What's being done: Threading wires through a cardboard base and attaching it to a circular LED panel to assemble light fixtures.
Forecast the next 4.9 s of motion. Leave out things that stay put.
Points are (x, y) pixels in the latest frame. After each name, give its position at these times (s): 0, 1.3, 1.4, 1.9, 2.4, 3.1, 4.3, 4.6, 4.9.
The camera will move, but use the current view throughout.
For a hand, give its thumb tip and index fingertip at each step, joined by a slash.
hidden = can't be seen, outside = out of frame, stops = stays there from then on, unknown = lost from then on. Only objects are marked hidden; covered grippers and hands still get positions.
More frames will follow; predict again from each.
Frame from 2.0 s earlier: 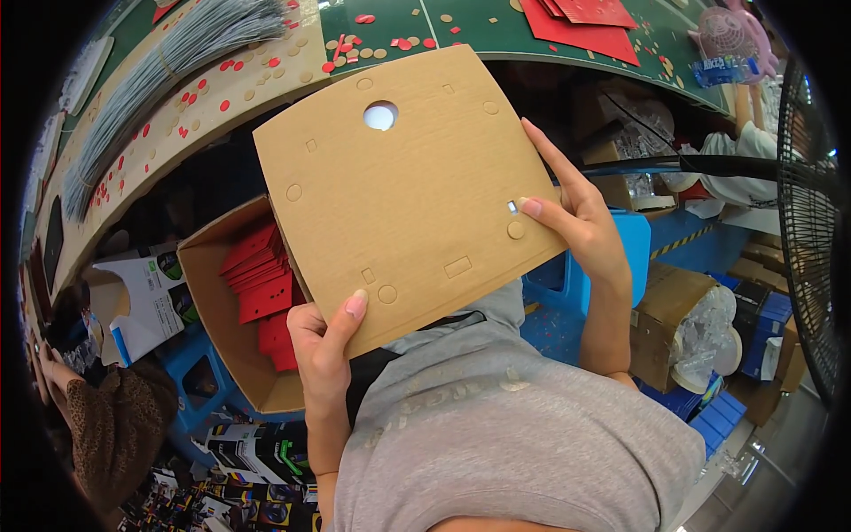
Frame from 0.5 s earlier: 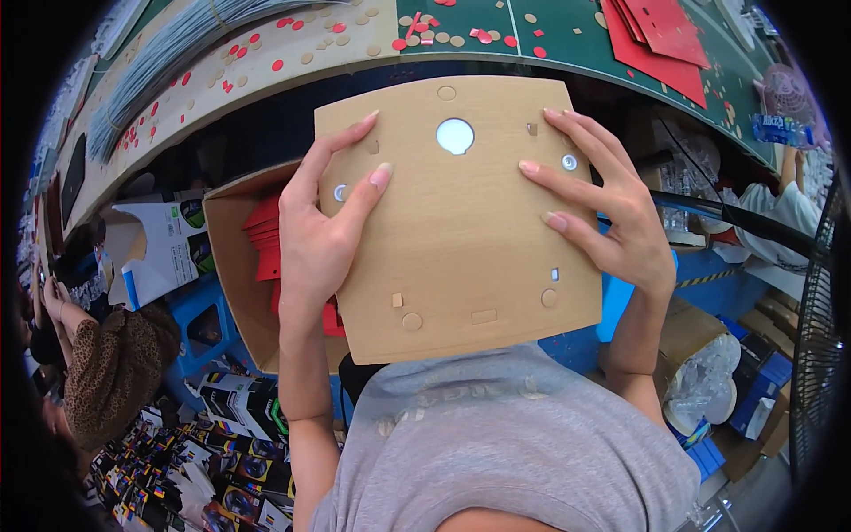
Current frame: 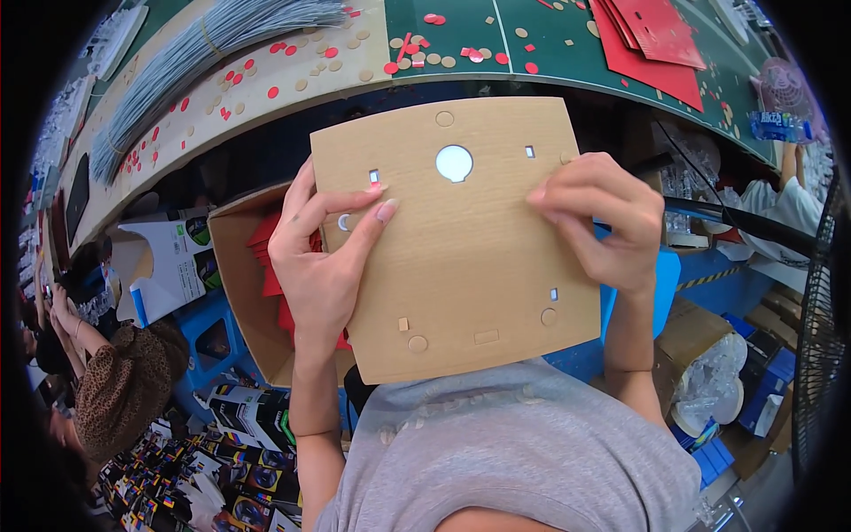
brown cardboard sheet with holes: (455, 239) (445, 246) (445, 249) (460, 249) (459, 242) (482, 233) (476, 230) stops
thin silver wire tie: hidden hidden hidden outside outside hidden (690, 322) (690, 335) (676, 324)
white round LED panel: (455, 162) (455, 162) (455, 162) (455, 162) (455, 162) (466, 151) (470, 162) stops
left hand: (385, 215)/(370, 179) (336, 272)/(344, 232) (353, 282)/(357, 234) (469, 312)/(481, 244) (487, 375)/(505, 261) (472, 333)/(528, 275) (473, 354)/(532, 297) stops
right hand: (550, 215)/(532, 191) (462, 160)/(429, 124) (457, 165)/(425, 133) outside outside (755, 462)/(761, 455) (581, 318)/(566, 284) (573, 323)/(564, 285) (581, 317)/(567, 283)

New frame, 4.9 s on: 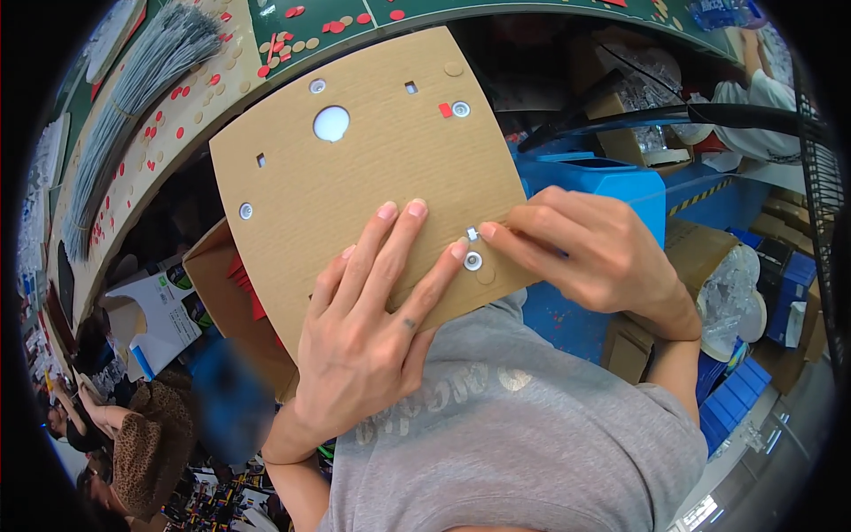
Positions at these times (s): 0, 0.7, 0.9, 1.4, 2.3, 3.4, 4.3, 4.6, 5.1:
brown cardboard sheet with holes: (375, 189) (365, 183) (360, 190) (348, 191) (347, 196) (349, 198) (339, 206) (344, 201) (344, 197)
thin silver wire tie: (652, 237) (649, 214) (636, 202) (573, 174) (483, 182) (493, 169) (499, 195) (503, 193) (500, 201)
white round LED panel: (331, 124) (319, 121) (310, 131) (298, 139) (260, 144) (287, 128) (295, 133) (304, 129) (307, 125)
left hand: (416, 329)/(457, 247) (412, 329)/(454, 255) (422, 307)/(424, 235) (422, 280)/(418, 253) (388, 384)/(356, 322) (320, 303)/(327, 275) (322, 311)/(252, 224) (325, 307)/(253, 220) (327, 304)/(253, 212)
right hand: (532, 256)/(492, 220) (523, 250)/(493, 217) (519, 254)/(490, 229) (485, 302)/(460, 210) (412, 232)/(350, 232) (425, 281)/(342, 266) (413, 297)/(342, 282) (425, 287)/(350, 274) (420, 284)/(356, 276)

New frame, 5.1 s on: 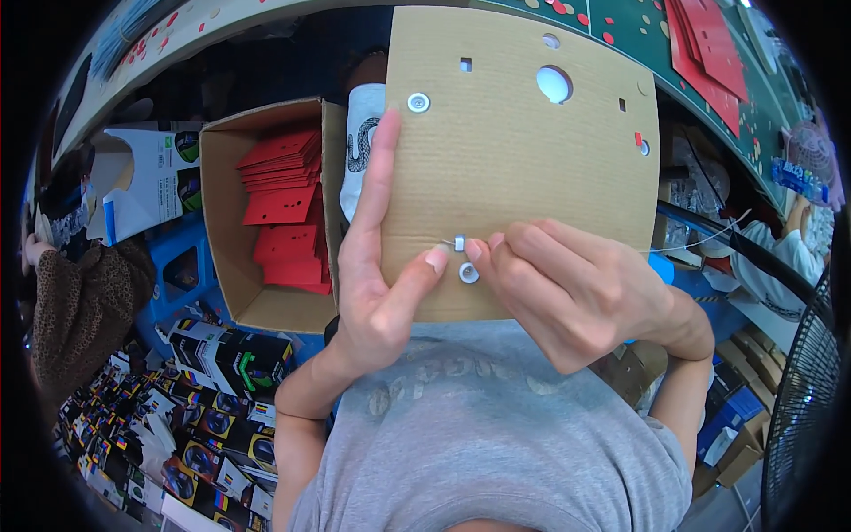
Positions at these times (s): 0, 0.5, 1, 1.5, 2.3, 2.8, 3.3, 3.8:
brown cardboard sheet with holes: (524, 166) (520, 165) (515, 169) (519, 175) (545, 193) (528, 194) (521, 187) (516, 190)
thin silver wire tie: (646, 251) (642, 235) (601, 242) (581, 248) (651, 273) (647, 276) (661, 273) (656, 284)
white round LED panel: (553, 85) (547, 75) (544, 80) (547, 86) (543, 122) (510, 124) (500, 131) (492, 143)
left hand: (441, 258)/(390, 115) (449, 256)/(389, 113) (425, 239)/(424, 237) (412, 202)/(414, 191) (543, 317)/(602, 224) (540, 276)/(585, 166) (536, 279)/(573, 158) (530, 287)/(570, 167)
right hand: (522, 277)/(486, 244) (534, 275)/(502, 240) (499, 310)/(502, 244) (483, 323)/(466, 250) (817, 211)/(813, 159) (652, 179)/(637, 153) (637, 191)/(620, 153) (634, 213)/(613, 150)

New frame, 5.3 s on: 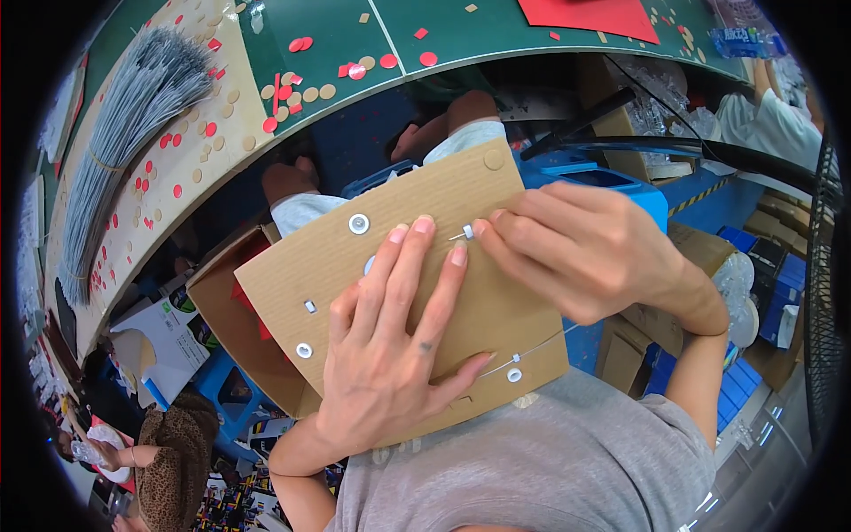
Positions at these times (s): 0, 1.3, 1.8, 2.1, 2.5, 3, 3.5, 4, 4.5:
brown cardboard sheet with holes: (410, 295) (418, 308) (414, 326) (418, 326) (420, 325) (419, 327) (415, 318) (425, 293) (429, 289)
thin silver wire tie: (569, 330) (498, 370) (498, 380) (501, 376) (505, 373) (503, 375) (498, 373) (512, 363) (526, 344)
white round LED panel: (370, 265) (423, 245) hidden hidden hidden hidden (429, 259) (424, 243) (411, 238)
left hand: (469, 357)/(461, 249) (342, 310)/(328, 306) (329, 303)/(259, 225) (333, 302)/(271, 224) (335, 300)/(274, 221) (339, 314)/(280, 216) (333, 304)/(272, 214) (309, 292)/(311, 276) (286, 320)/(284, 316)
right hand: (540, 260)/(498, 221) (458, 268)/(421, 253) (414, 302)/(341, 289) (453, 299)/(368, 279) (447, 303)/(361, 281) (440, 295)/(367, 279) (429, 287)/(372, 268) (512, 254)/(509, 206) (539, 289)/(566, 242)

